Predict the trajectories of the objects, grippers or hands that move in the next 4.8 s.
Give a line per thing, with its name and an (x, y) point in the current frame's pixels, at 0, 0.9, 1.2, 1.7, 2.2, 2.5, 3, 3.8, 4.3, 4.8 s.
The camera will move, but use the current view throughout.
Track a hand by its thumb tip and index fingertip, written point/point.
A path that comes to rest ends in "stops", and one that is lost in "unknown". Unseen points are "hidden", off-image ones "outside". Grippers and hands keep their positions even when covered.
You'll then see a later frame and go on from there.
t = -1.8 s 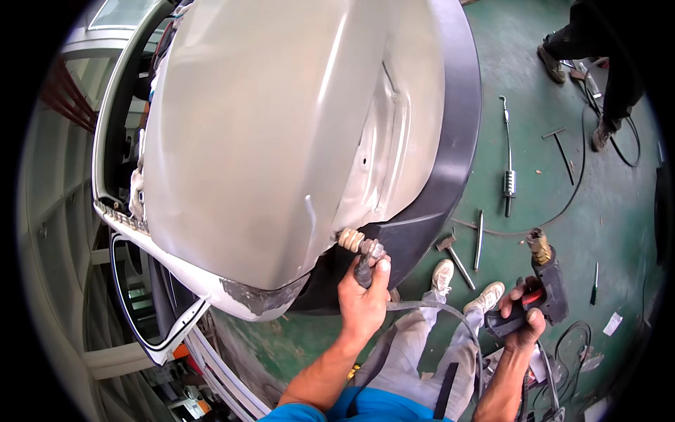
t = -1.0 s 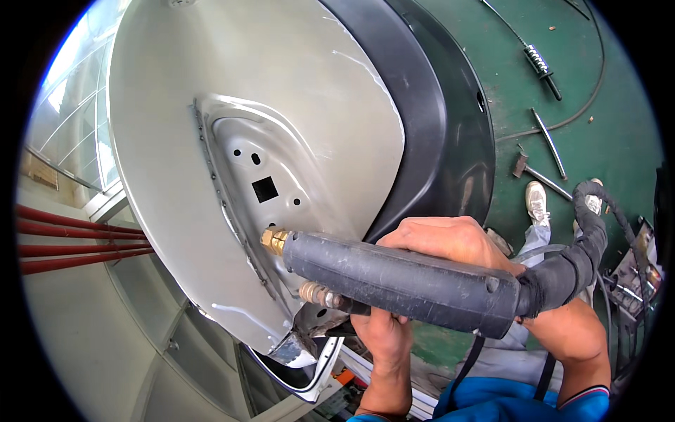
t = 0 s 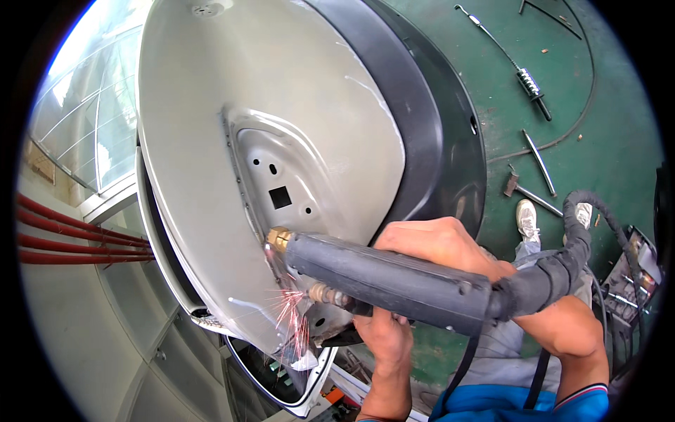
black spot welding gun with brass tip: (385, 281) (591, 311) hidden outside outside outside hidden hidden hidden hidden
left hand: (379, 289)/(381, 285) (377, 334)/(366, 311) (540, 403)/(557, 375) unknown
right hand: (401, 297)/(385, 258) (563, 345)/(564, 318) outside/(577, 416) outside outside outside outside unknown

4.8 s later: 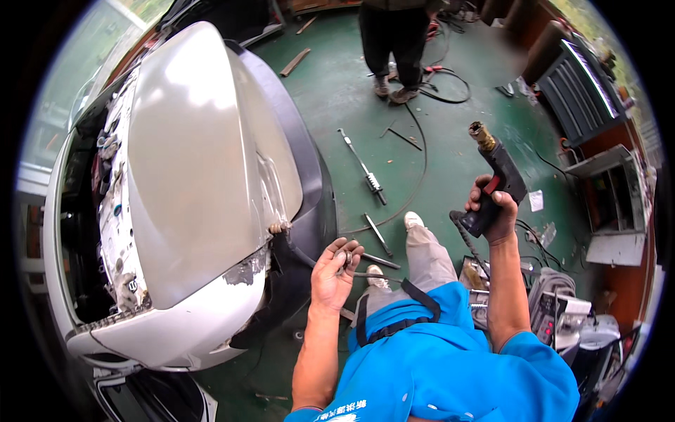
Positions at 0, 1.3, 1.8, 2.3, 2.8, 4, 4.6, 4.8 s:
black spot welding gun with brass tip: (502, 177) (354, 171) (333, 180) (321, 180) (322, 179) (322, 174) (356, 162) (357, 164)
handful of metal washers: (343, 258) hidden hidden hidden hidden hidden (311, 191) (301, 189)
metal washer: hidden (271, 186) (259, 182) (259, 178) stops
left hand: (342, 255)/(344, 240) (268, 197)/(269, 191) (257, 191)/(259, 186) (259, 189)/(257, 182) (264, 184)/(261, 179) (263, 185)/(261, 181) (303, 190)/(300, 181) (293, 190)/(290, 182)
right hand: (498, 196)/(479, 181) (362, 183)/(344, 184) (338, 192)/(327, 181) (325, 192)/(315, 182) (325, 194)/(314, 182) (325, 187)/(315, 176) (354, 179)/(345, 171) (354, 182)/(345, 174)

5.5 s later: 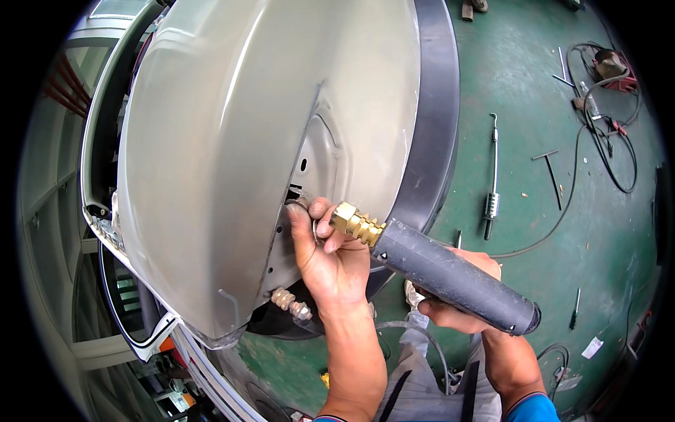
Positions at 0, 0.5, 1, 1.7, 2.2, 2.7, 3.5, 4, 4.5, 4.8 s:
black spot welding gun with brass tip: (448, 273) (455, 268) (449, 272) (416, 274) (411, 277) (462, 285) (487, 281) (425, 295) (405, 290) (402, 291)
handful of metal washers: (316, 229) (339, 240) (329, 244) hidden hidden (366, 263) (343, 260) hidden hidden hidden
metal washer: (296, 204) (320, 203) (310, 212) (293, 204) stops
metal washer: hidden hidden hidden hidden hidden hidden (330, 241) (294, 213) (288, 219) (286, 217)
left hand: (281, 214)/(304, 210) (316, 211)/(325, 196) (299, 223)/(318, 215) (291, 216)/(309, 208) (290, 209)/(305, 209) (338, 234)/(355, 221) (319, 250)/(321, 223) (282, 223)/(304, 218) (276, 224)/(295, 218) (284, 227)/(298, 223)
right hand: (429, 303)/(428, 280) (430, 302)/(430, 274) (426, 299)/(425, 275) (406, 297)/(403, 271) (405, 295)/(401, 277) (441, 307)/(444, 275) (460, 307)/(469, 285) (416, 309)/(415, 287) (400, 304)/(396, 279) (395, 307)/(393, 278)

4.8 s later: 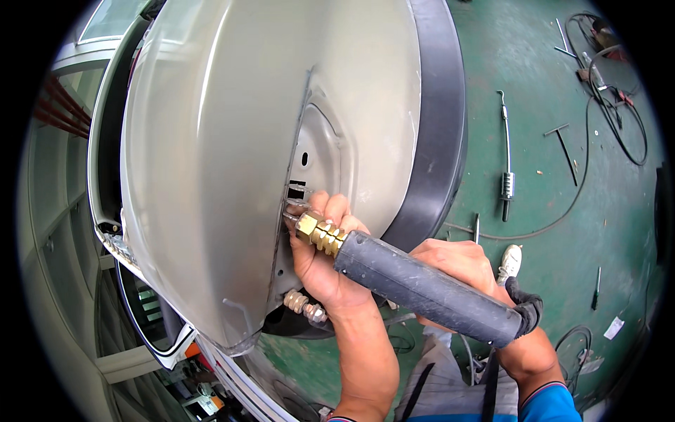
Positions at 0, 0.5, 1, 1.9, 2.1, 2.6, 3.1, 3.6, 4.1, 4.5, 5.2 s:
black spot welding gun with brass tip: (420, 286) (416, 290) (508, 275) (464, 288) (455, 288) (436, 299) (420, 300) (409, 299) (404, 307) (486, 291) (467, 291)
handful of metal washers: hidden hidden (391, 258) (344, 253) (333, 248) hidden hidden hidden hidden (388, 257) (347, 263)
metal washer: hidden hidden hidden (321, 249) (313, 227) (298, 232) (291, 229) stops
left hand: (288, 227)/(304, 221) (285, 226)/(306, 219) (386, 266)/(387, 226) (307, 252)/(312, 236) (302, 239)/(312, 219) (288, 239)/(313, 226) (283, 232)/(303, 238) (286, 239)/(303, 234) (283, 236)/(302, 229) (383, 261)/(385, 219) (323, 254)/(329, 245)
right hand: (414, 304)/(410, 273) (416, 309)/(408, 273) (487, 296)/(493, 274) (452, 304)/(453, 279) (443, 304)/(444, 281) (429, 314)/(427, 289) (414, 325)/(411, 283) (409, 317)/(403, 280) (407, 321)/(404, 284) (471, 305)/(478, 290) (455, 304)/(458, 288)

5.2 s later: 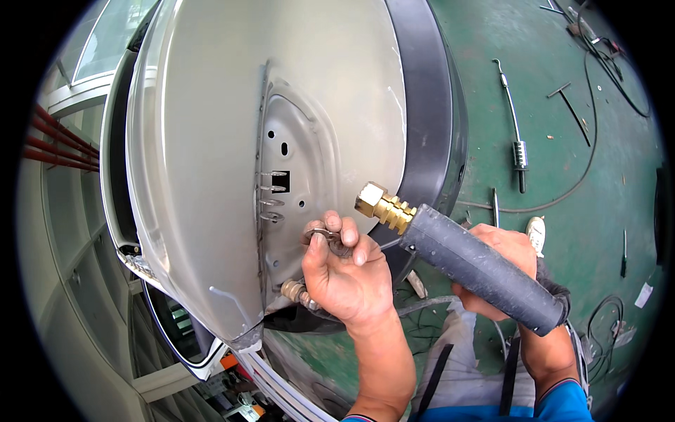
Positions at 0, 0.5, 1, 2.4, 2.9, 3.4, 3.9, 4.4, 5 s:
black spot welding gun with brass tip: (475, 264) (459, 267) (435, 283) (392, 295) (480, 277) (495, 266) (466, 278) (424, 293) (403, 294)
handful of metal washers: (337, 245) (336, 243) hidden hidden (368, 236) (355, 245) hidden hidden hidden
metal washer: (321, 232) (306, 214) (278, 225) (266, 230) (272, 227) stops
metal washer: hidden hidden hidden hidden hidden hidden (296, 243) (274, 238) (273, 238)
left hand: (312, 238)/(316, 228) (300, 225)/(311, 210) (273, 234)/(294, 222) (276, 229)/(287, 234) (342, 227)/(348, 191) (351, 249)/(331, 218) (295, 253)/(302, 241) (268, 244)/(287, 237) (274, 243)/(292, 237)
right hand: (464, 280)/(462, 260) (453, 280)/(448, 260) (426, 308)/(423, 267) (400, 303)/(395, 272) (467, 291)/(467, 264) (470, 290)/(474, 268) (452, 295)/(446, 274) (419, 313)/(413, 276) (405, 306)/(399, 272)

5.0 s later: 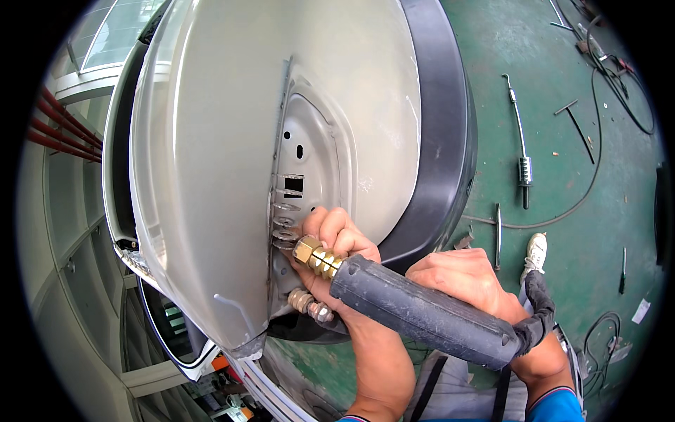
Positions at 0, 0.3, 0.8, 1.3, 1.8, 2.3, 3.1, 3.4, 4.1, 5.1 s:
black spot welding gun with brass tip: (417, 308) (413, 312) (412, 311) (410, 315) (422, 316) (543, 298) (507, 320) (491, 326) (418, 328) (401, 330)
metal washer: hidden hidden hidden hidden hidden hidden (364, 276) (318, 249) (283, 254) (274, 257)
left hand: (283, 250)/(302, 245) (290, 238)/(299, 244) (288, 235)/(295, 245) (287, 241)/(295, 249) (299, 243)/(294, 212) (451, 314)/(468, 293) (347, 278)/(357, 266) (308, 258)/(313, 253) (282, 261)/(287, 245) (290, 255)/(293, 254)
right hand: (418, 321)/(413, 286) (416, 321)/(411, 289) (412, 319)/(408, 289) (414, 324)/(408, 295) (422, 321)/(417, 289) (506, 316)/(516, 290) (478, 335)/(487, 314) (467, 338)/(475, 315) (417, 343)/(418, 307) (410, 333)/(406, 303)

